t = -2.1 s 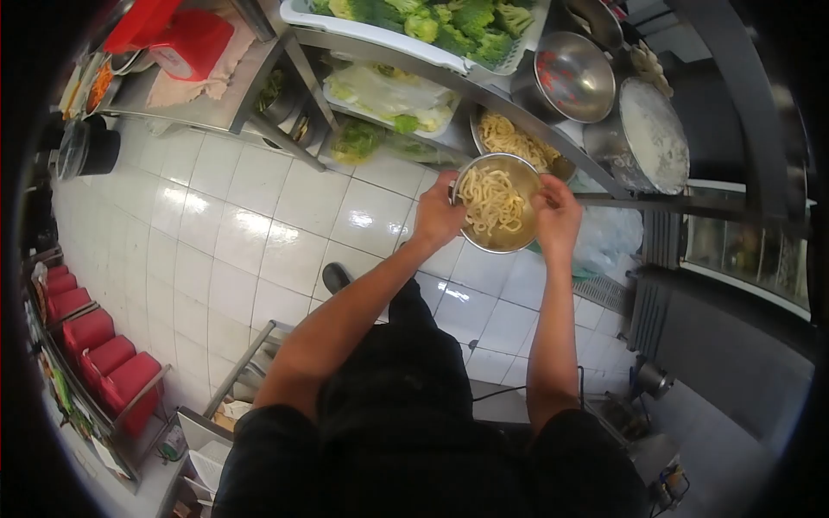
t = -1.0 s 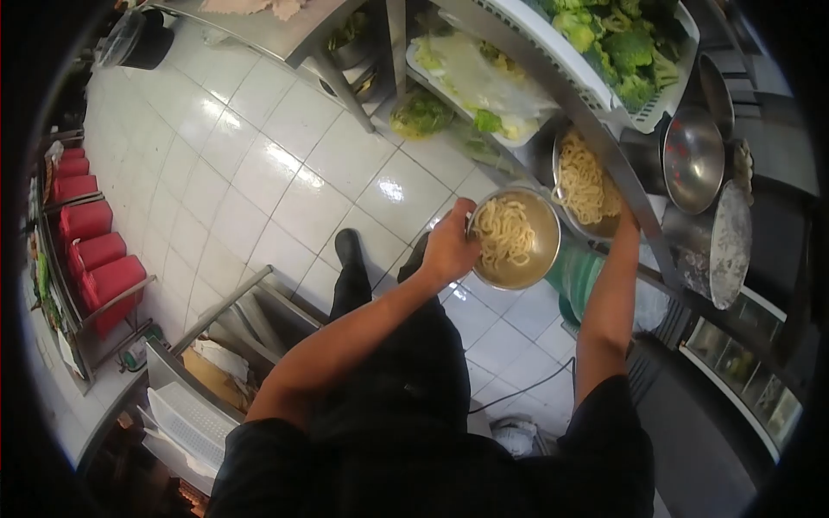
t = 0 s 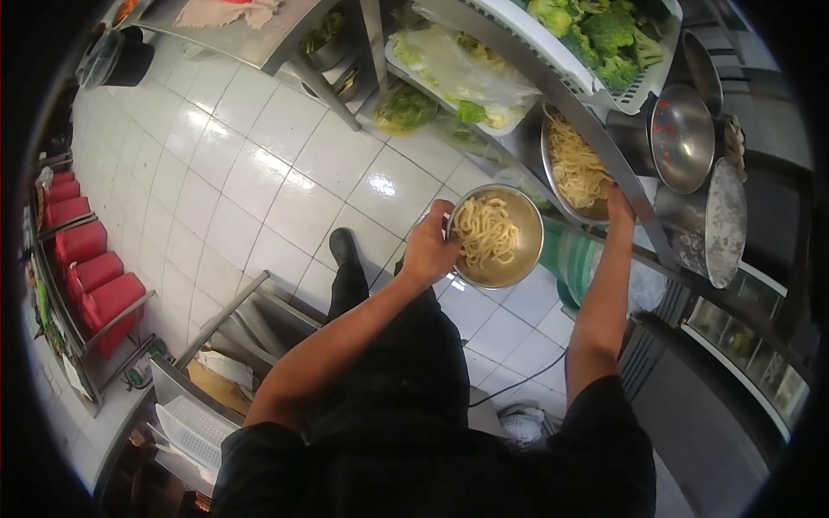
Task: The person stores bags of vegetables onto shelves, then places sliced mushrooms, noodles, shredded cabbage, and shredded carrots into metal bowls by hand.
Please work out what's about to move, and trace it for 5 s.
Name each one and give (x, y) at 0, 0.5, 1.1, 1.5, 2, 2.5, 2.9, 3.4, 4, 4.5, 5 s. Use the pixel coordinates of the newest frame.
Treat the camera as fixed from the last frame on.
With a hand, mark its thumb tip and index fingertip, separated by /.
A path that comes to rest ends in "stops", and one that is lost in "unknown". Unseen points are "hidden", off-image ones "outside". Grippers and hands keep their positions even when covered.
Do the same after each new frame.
metal portion bowl with noodles: (495, 237) (499, 234) (516, 237) (536, 249) (585, 319) (404, 234) (347, 181) (344, 140) (437, 106) (442, 136) (407, 137)
handful of noodles: hidden hidden (604, 203) (675, 280) (633, 358) hidden hidden hidden hidden hidden hidden
handful of chopped cabbage: hidden hidden hidden hidden hidden hidden hidden hidden (502, 76) (462, 134) (425, 131)
left hand: (456, 239)/(452, 215) (460, 231)/(457, 208) (474, 236)/(474, 212) (499, 244)/(502, 217) (529, 312)/(538, 264) (352, 247)/(342, 215) (298, 201)/(295, 171) (301, 155)/(295, 129) (394, 122)/(387, 100) (399, 154)/(391, 128) (367, 156)/(361, 132)
right hand: (618, 172)/(614, 166) (595, 158)/(599, 156) (611, 196)/(614, 190) (696, 283)/(703, 274) (640, 375)/(663, 354) (490, 134)/(483, 106) (452, 59)/(455, 47) (500, 41)/(517, 34) (495, 71)/(512, 66) (499, 78)/(506, 75) (472, 37)/(490, 28)

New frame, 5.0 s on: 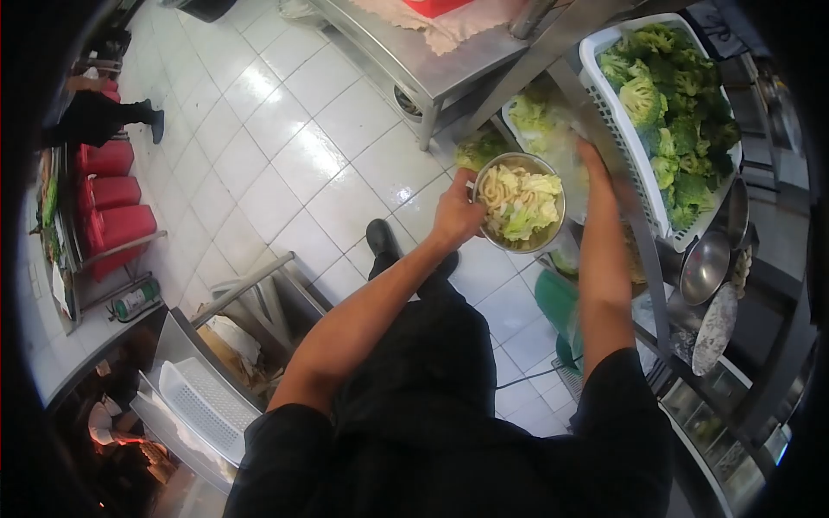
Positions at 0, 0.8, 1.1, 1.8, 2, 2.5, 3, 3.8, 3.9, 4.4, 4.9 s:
metal portion bowl with noodles: (518, 203) (528, 215) (533, 211) (539, 216) (536, 221) (449, 223) (258, 160) (199, 50) (198, 36) outside outside
handful of chopped cabbage: (534, 205) (541, 218) (545, 212) (551, 219) (547, 223) hidden hidden hidden hidden hidden hidden
handful of chopped cabbage: hidden hidden (590, 173) (591, 178) (591, 214) (441, 251) (263, 182) (196, 62) (194, 48) (202, 5) (203, 3)
left hand: (481, 207)/(479, 182) (491, 216)/(491, 192) (498, 210)/(497, 190) (504, 217)/(503, 196) (499, 221)/(499, 198) (404, 227)/(402, 195) (237, 189)/(232, 167) (174, 81)/(176, 71) (172, 66)/(176, 55) (191, 8)/outside (196, 2)/outside
right hand: (577, 125)/(592, 120) (584, 145)/(597, 143) (606, 153)/(609, 151) (603, 179)/(613, 173) (567, 216)/(578, 205) (459, 205)/(465, 184) (247, 104)/(249, 95) outside outside outside outside

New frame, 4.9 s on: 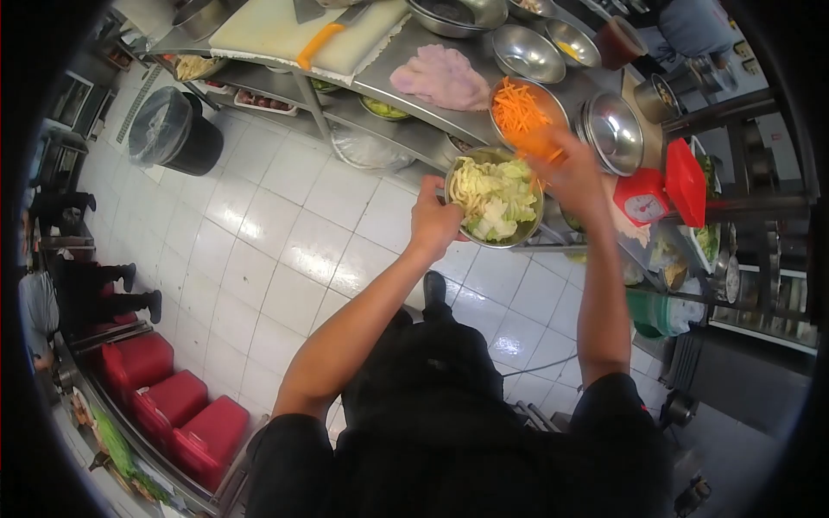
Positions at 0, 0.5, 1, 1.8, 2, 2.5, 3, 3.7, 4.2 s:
metal portion bowl with noodles: (494, 198) (484, 214) (488, 221) (442, 246) (419, 250) (383, 254) (383, 222) (227, 105) (241, 31)
metal bowl of shredded carrots: (528, 117) (528, 117) (528, 117) (531, 119) (550, 149) (530, 192) hidden hidden hidden
handful of shredded carrots: (540, 148) (481, 205) (480, 215) (438, 238) (411, 244) (374, 251) (373, 219) (220, 104) (236, 31)
left hand: (459, 208)/(450, 186) (444, 229)/(436, 201) (449, 235)/(443, 207) (408, 267)/(396, 241) (387, 277)/(372, 251) (363, 292)/(348, 277) (360, 271)/(338, 256) (207, 152)/(195, 141) (218, 61)/(208, 57)
right hand: (530, 158)/(533, 132) (566, 145)/(571, 141) (501, 203)/(490, 183) (562, 145)/(560, 144) (584, 176)/(581, 171) (545, 209)/(545, 205) (534, 197)/(533, 193) (403, 21)/(394, 8) unknown

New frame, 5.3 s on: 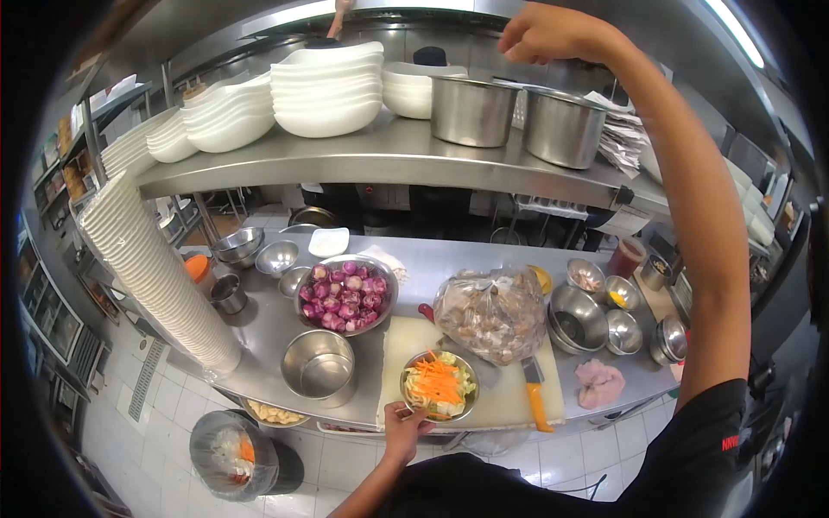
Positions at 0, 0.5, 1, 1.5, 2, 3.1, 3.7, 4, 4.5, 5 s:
metal portion bowl with noodles: (438, 386) (439, 386) (439, 386) (439, 386) (439, 386) (439, 386) (439, 385) (435, 383) (434, 276) (435, 264)
handful of shredded carrots: (437, 382) (436, 380) (436, 380) (436, 380) (436, 380) (436, 380) (431, 370) (429, 371) (431, 271) (434, 261)
handful of green vegetable slices: hidden hidden hidden hidden hidden (478, 174) (441, 380) (450, 383) (435, 289) (432, 268)

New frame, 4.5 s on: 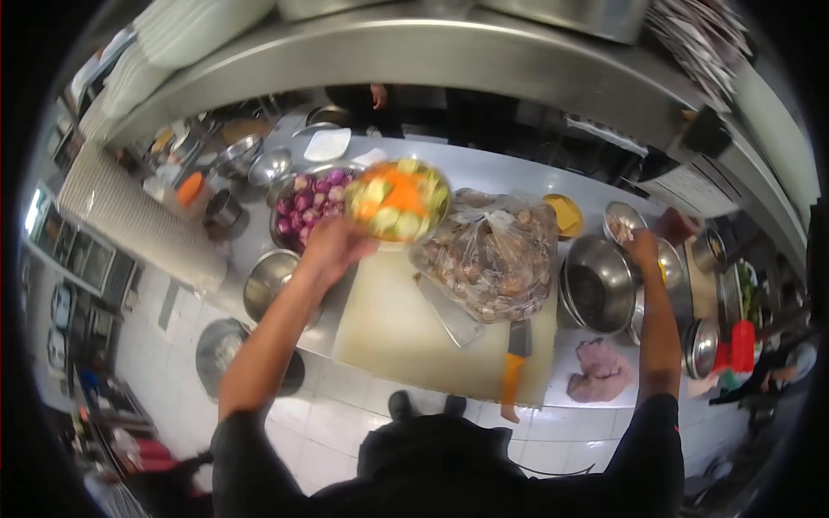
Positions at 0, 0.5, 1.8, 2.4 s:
metal portion bowl with noodles: (398, 202) (436, 177) (456, 177) (456, 177)
handful of shredded carrots: (398, 194) (438, 173) hidden hidden
handful of green vegetable slices: (399, 218) (433, 182) hidden hidden
small metal bowl of meat pieces: (626, 225) (619, 221) (478, 156) (478, 156)
left hand: (359, 226)/(362, 221) (420, 186)/(419, 185) (380, 282)/(381, 271) (502, 471)/(501, 466)
right hand: (625, 242)/(630, 239) (621, 238)/(617, 225) (556, 188)/(554, 179) outside/(595, 516)

